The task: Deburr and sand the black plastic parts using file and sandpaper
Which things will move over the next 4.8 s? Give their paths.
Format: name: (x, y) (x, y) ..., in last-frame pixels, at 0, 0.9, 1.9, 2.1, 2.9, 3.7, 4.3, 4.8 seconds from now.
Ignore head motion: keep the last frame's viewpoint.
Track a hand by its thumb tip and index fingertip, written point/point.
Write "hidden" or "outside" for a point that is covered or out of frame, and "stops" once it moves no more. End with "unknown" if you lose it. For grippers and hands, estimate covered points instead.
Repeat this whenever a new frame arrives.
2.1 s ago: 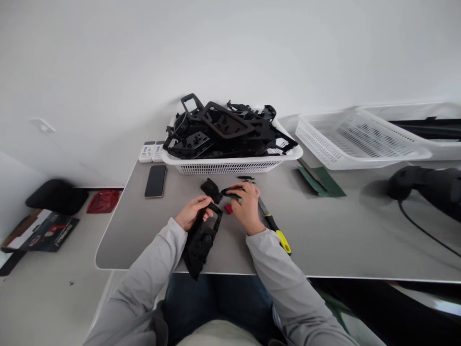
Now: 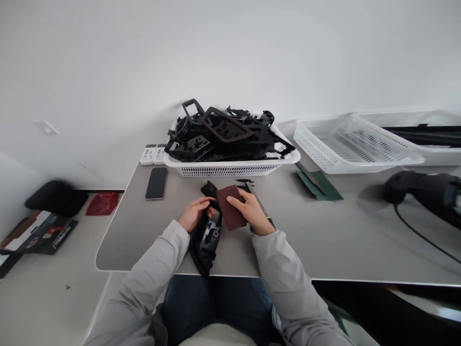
black plastic trim panel: (206, 238) (206, 240) (212, 239) (215, 240) (212, 244) (212, 228) (208, 215) (203, 232)
folded reddish-brown sandpaper: (231, 208) (232, 214) (233, 214) (232, 217) (232, 222) (237, 209) (226, 210) (216, 222)
left hand: (212, 202)/(215, 201) (215, 211)/(219, 197) (212, 201)/(216, 197) (213, 203)/(216, 199) (216, 208)/(219, 204) (207, 198)/(207, 193) (199, 190)/(199, 193) (207, 200)/(201, 194)
right hand: (228, 197)/(224, 196) (225, 203)/(221, 203) (226, 202)/(224, 202) (223, 206)/(221, 207) (223, 214)/(220, 215) (229, 199)/(226, 199) (222, 199)/(221, 198) (212, 212)/(208, 212)

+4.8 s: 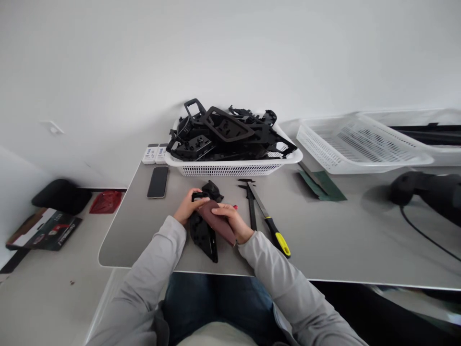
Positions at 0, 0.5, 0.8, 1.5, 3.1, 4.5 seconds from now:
black plastic trim panel: (203, 231) (204, 232) (202, 236) (203, 234) (206, 202) (194, 205)
folded reddish-brown sandpaper: (217, 221) (227, 213) (225, 220) (228, 215) (240, 199) (221, 221)
left hand: (208, 199)/(202, 193) (210, 198)/(201, 202) (214, 202)/(203, 204) (212, 200)/(202, 203) (181, 187)/(180, 198) (197, 202)/(197, 205)
right hand: (212, 211)/(208, 211) (220, 204)/(218, 204) (219, 210)/(216, 211) (221, 204)/(219, 205) (238, 189)/(238, 189) (220, 210)/(218, 210)

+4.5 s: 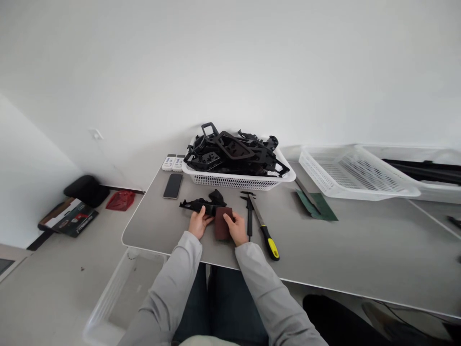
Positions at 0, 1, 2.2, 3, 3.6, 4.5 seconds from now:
folded reddish-brown sandpaper: (223, 223) (221, 229) stops
left hand: (205, 204)/(204, 207) (213, 210)/(208, 210) (210, 210)/(197, 198) (210, 211)/(203, 207) (213, 214)/(202, 207) (215, 215)/(201, 202)
right hand: (223, 214)/(221, 214) (220, 218)/(217, 218) (219, 217)/(216, 216) (217, 220)/(214, 219) (224, 218)/(220, 217) (223, 219)/(220, 220)

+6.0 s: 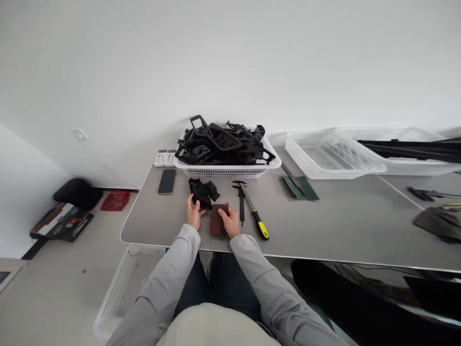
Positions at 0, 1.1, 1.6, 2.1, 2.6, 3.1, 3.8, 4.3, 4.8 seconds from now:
left hand: (200, 199)/(192, 193) (207, 203)/(193, 192) (207, 203)/(193, 192) (205, 203)/(190, 192) (201, 206)/(191, 195) (202, 207)/(198, 195) (204, 210)/(193, 195) (201, 210)/(193, 197) (201, 211)/(194, 197)
right hand: (219, 209)/(216, 211) (213, 212)/(211, 214) (213, 212)/(211, 212) (217, 209)/(214, 211) (215, 211)/(213, 211) (212, 214)/(210, 215) (212, 212)/(211, 214) (211, 211)/(208, 211) (209, 211)/(206, 212)

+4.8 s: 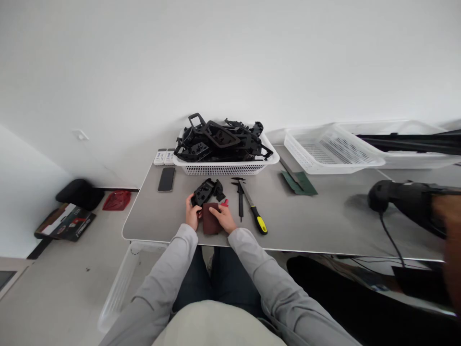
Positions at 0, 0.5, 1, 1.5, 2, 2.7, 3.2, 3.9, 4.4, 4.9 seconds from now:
black plastic trim panel: (202, 192) (200, 192) (201, 193) (201, 192) (200, 191) (191, 190) (192, 191) (193, 195) (195, 196) (192, 205)
folded reddish-brown sandpaper: (210, 218) (213, 215) (211, 212) (211, 212) (213, 212) (215, 205) (216, 205) (218, 209) (218, 211) (214, 210)
left hand: (200, 208)/(194, 194) (200, 200)/(190, 194) (198, 199)/(189, 192) (198, 202)/(190, 193) (194, 197)/(184, 193) (175, 192)/(172, 194) (175, 192)/(172, 194) (185, 193)/(174, 192) (183, 195)/(176, 195) (179, 200)/(180, 202)
right hand: (209, 208)/(206, 209) (212, 204)/(210, 204) (211, 202)/(210, 203) (212, 202)/(210, 203) (212, 202)/(212, 202) (216, 196)/(215, 196) (218, 196)/(217, 196) (219, 199)/(219, 200) (220, 200)/(220, 203) (216, 200)/(215, 200)

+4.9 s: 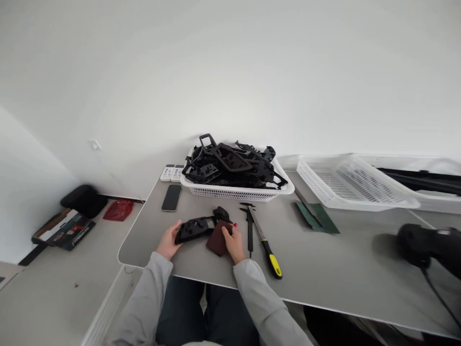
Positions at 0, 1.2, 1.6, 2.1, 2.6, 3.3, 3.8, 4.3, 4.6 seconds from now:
black plastic trim panel: (195, 229) (202, 217) (201, 218) (198, 219) (200, 220) (200, 221) (203, 222) (200, 226) (198, 223)
folded reddish-brown sandpaper: (219, 237) (213, 245) (215, 245) (215, 241) (215, 243) (217, 246) (220, 241) (242, 212) (242, 212)
left hand: (182, 221)/(183, 224) (204, 227)/(203, 223) (202, 225)/(201, 222) (204, 223)/(194, 218) (208, 224)/(193, 217) (205, 223)/(197, 217) (209, 227)/(196, 217) (205, 226)/(195, 216) (199, 222)/(190, 215)
right hand: (222, 226)/(221, 226) (212, 230)/(208, 232) (213, 230)/(210, 231) (218, 227)/(215, 228) (216, 228)/(214, 229) (214, 232)/(212, 234) (222, 227)/(220, 227) (238, 218)/(249, 212) (220, 220)/(221, 208)

